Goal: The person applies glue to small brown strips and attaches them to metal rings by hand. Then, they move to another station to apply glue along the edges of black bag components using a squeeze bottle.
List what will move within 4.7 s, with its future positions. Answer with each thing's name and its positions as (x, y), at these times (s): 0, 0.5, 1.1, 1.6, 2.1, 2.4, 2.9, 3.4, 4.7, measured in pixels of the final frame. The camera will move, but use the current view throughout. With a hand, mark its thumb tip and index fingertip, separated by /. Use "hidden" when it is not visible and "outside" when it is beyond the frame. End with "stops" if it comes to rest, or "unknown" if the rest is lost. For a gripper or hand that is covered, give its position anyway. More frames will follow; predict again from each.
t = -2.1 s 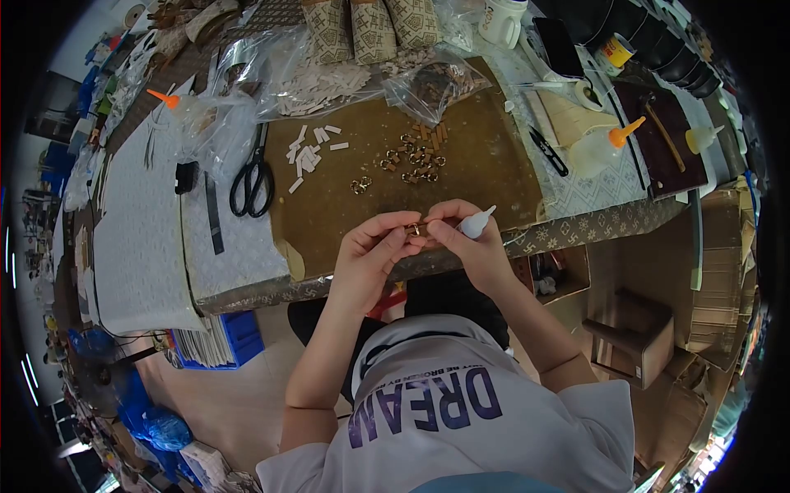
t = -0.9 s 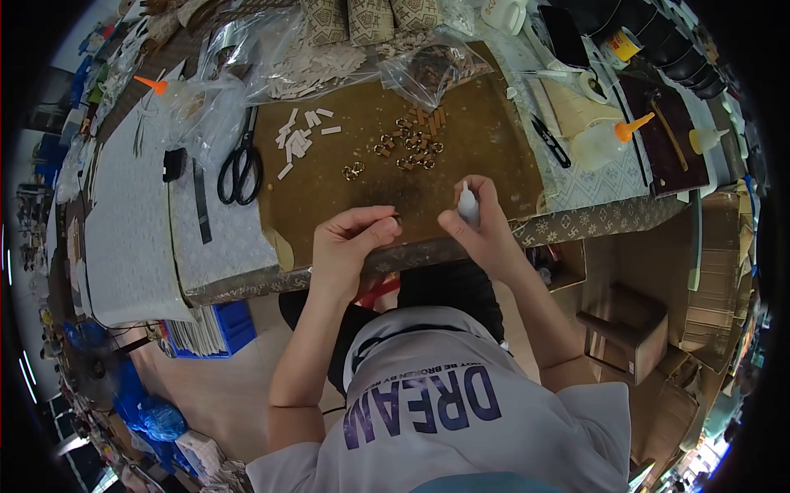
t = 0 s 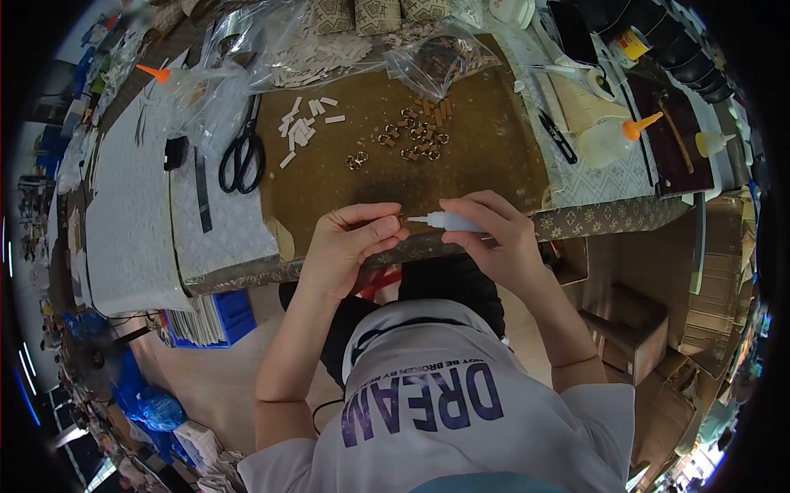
small white glue bottle: (449, 221) (448, 224) (451, 224) (464, 212) (451, 224) (453, 224) (491, 196) (501, 208) (452, 125)
gold metal ring: (401, 221) (404, 223) (406, 225) (404, 221) (403, 225) (399, 224) (408, 229) (407, 229) (334, 213)
left hand: (389, 220)/(394, 206) (395, 223)/(398, 209) (397, 226)/(401, 212) (388, 222)/(393, 209) (389, 227)/(395, 212) (385, 225)/(391, 211) (398, 230)/(401, 217) (398, 230)/(401, 217) (332, 216)/(312, 230)
right hand: (450, 237)/(449, 205) (453, 241)/(453, 209) (455, 240)/(454, 211) (461, 227)/(454, 202) (451, 239)/(451, 209) (453, 239)/(455, 208) (484, 208)/(485, 187) (469, 208)/(483, 198) (436, 123)/(441, 106)

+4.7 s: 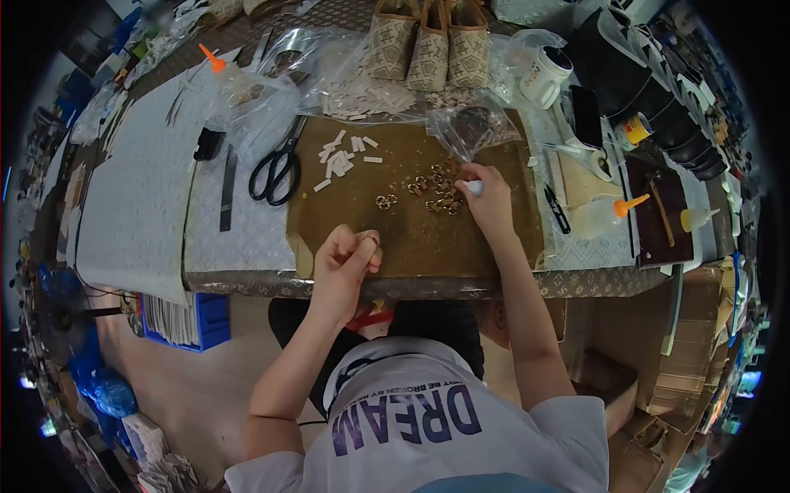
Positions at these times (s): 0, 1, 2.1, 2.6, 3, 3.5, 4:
small white glue bottle: (474, 187) (526, 250) (493, 264) (478, 279) (476, 279) (460, 273) (452, 274)
gold metal ring: hidden (407, 192) (433, 258) (434, 266) (434, 266) (413, 263) (416, 267)
small brown strip: hidden (488, 228) (442, 256) (435, 264) (435, 265) (416, 263) (417, 265)
left hand: (371, 244)/(351, 252) (408, 199)/(406, 190) (422, 256)/(433, 246) (425, 268)/(429, 254) (426, 272)/(429, 257) (401, 260)/(407, 249) (407, 265)/(411, 254)
right hand: (461, 183)/(468, 170) (494, 233)/(493, 223) (455, 261)/(450, 250) (443, 272)/(444, 266) (441, 274)/(446, 266) (454, 288)/(460, 263) (450, 287)/(456, 264)

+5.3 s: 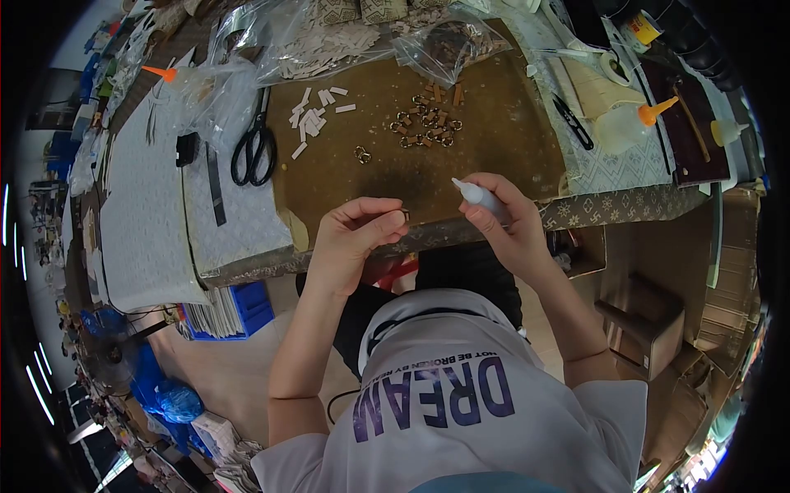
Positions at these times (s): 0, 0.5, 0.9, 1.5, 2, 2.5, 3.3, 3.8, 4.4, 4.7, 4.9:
small white glue bottle: (480, 198) (485, 185) (496, 177) (510, 184) (520, 195) (529, 194) (493, 175) (491, 181) (488, 196) stops
gold metal ring: (405, 216) (402, 218) (399, 223) (389, 219) (408, 160) hidden hidden hidden hidden hidden hidden
gold metal ring: (364, 158) (364, 158) (364, 158) (364, 158) hidden hidden hidden (372, 154) (409, 196) (418, 204) (424, 210)
small brown strip: hidden hidden hidden hidden hidden hidden (440, 181) (433, 173) (423, 187) (426, 196) (427, 203)
left hand: (394, 218)/(396, 203) (393, 220)/(395, 208) (390, 222)/(370, 221) (384, 220)/(351, 236) (412, 164)/(406, 168) (445, 99)/(441, 88) (383, 167)/(384, 158) (371, 160)/(371, 151) (394, 199)/(404, 182) (402, 204)/(413, 189) (413, 210)/(421, 194)
right hand: (468, 211)/(465, 188) (477, 201)/(471, 177) (486, 187)/(485, 165) (479, 187)/(491, 181) (482, 187)/(489, 181) (494, 180)/(499, 171) (455, 171)/(448, 169) (448, 179)/(446, 171) (440, 194)/(433, 181) (441, 202)/(436, 191) (441, 206)/(436, 196)

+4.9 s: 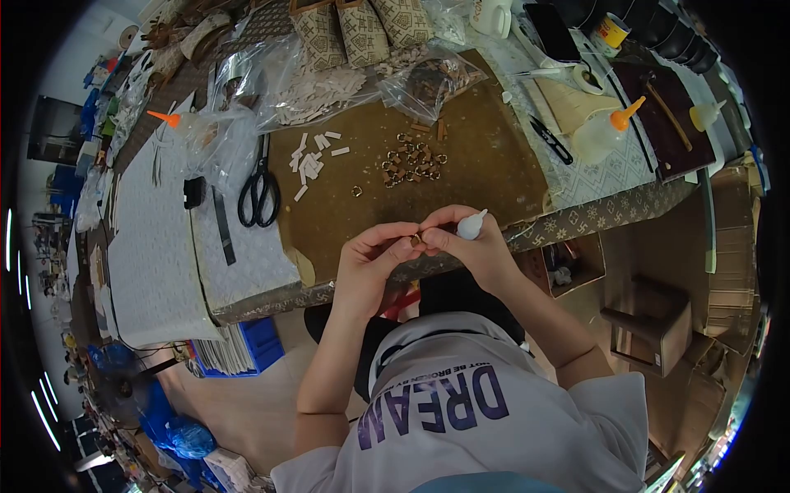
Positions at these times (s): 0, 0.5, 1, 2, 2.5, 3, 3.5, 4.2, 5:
small white glue bottle: (470, 226) (470, 243) (447, 231) (424, 244) (460, 220) (464, 211) (473, 203) (484, 213) (460, 135)
gold metal ring: (415, 240) (422, 246) (396, 241) (394, 246) (389, 242) (394, 245) (385, 247) (386, 247) hidden
gold metal ring: (357, 190) (357, 190) (357, 190) (357, 190) (357, 190) (357, 190) (357, 190) (357, 190) (374, 179)
small brown strip: (417, 234) (423, 243) (399, 238) (397, 243) (391, 239) (393, 242) hidden hidden hidden
left hand: (406, 242)/(412, 227) (416, 249)/(418, 233) (385, 243)/(388, 228) (387, 249)/(389, 235) (381, 246)/(382, 232) (385, 248)/(386, 236) (379, 246)/(365, 248) (382, 247)/(355, 262) (373, 186)/(371, 177)
right hand: (429, 236)/(425, 227) (432, 249)/(433, 244) (438, 249)/(441, 223) (437, 260)/(432, 231) (452, 233)/(447, 212) (459, 225)/(455, 203) (463, 213)/(463, 197) (461, 217)/(467, 211) (446, 136)/(440, 124)

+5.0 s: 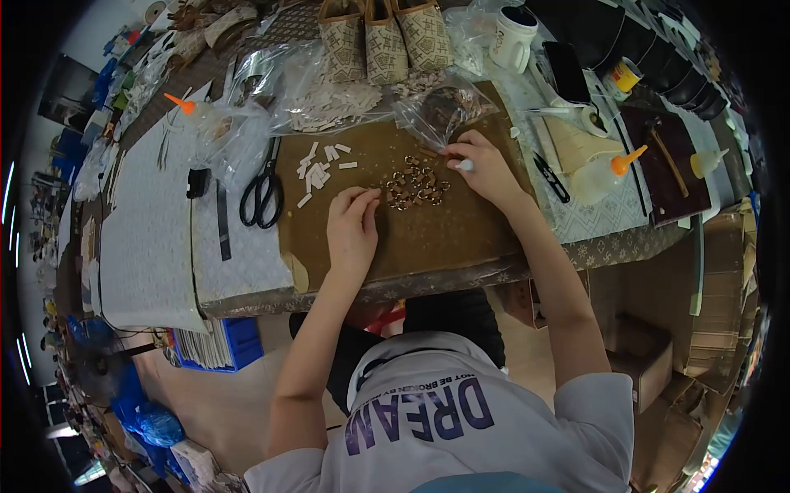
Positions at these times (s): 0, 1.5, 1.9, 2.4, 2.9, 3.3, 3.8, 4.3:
small white glue bottle: (465, 165) (458, 250) (455, 268) (450, 257) (423, 267) (419, 269) (456, 247) (467, 238)
gold metal ring: (378, 197) (402, 266) (399, 265) (381, 268) (378, 267) (383, 269) (367, 265) (376, 269)
small brown strip: (432, 153) (411, 260) (405, 260) (394, 262) (384, 264) (387, 265) (372, 263) (377, 264)
left hand: (377, 204)/(376, 195) (394, 267)/(406, 251) (397, 270)/(401, 255) (383, 268)/(387, 252) (370, 267)/(376, 253) (375, 271)/(381, 256) (359, 268)/(362, 254) (368, 272)/(370, 258)
right hand: (452, 164)/(449, 152) (416, 263)/(419, 257) (414, 271)/(415, 264) (414, 262)/(421, 239) (424, 281)/(421, 254) (425, 283)/(421, 256) (448, 261)/(448, 236) (466, 250)/(460, 226)

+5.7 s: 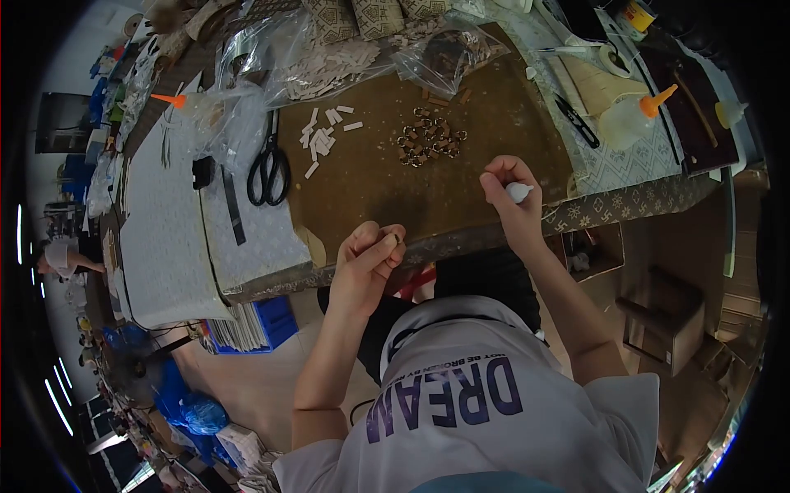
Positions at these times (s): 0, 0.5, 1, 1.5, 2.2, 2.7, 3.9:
small white glue bottle: (518, 191) (482, 230) (475, 242) (534, 158) (513, 87) (510, 87) hidden
gold metal ring: (397, 239) (411, 232) (433, 242) hidden hidden hidden hidden
small brown strip: hidden (416, 231) (432, 240) hidden hidden hidden hidden
left hand: (391, 240)/(363, 253) (411, 240)/(400, 242) (427, 251)/(423, 243) (431, 156)/(413, 127) (461, 141)/(456, 119) (439, 143)/(434, 131) (401, 152)/(383, 133)
right hand: (485, 178)/(490, 173) (447, 232)/(443, 221) (440, 247)/(440, 240) (503, 152)/(518, 141) (501, 98)/(510, 77) (517, 137)/(534, 110) (460, 165)/(454, 156)

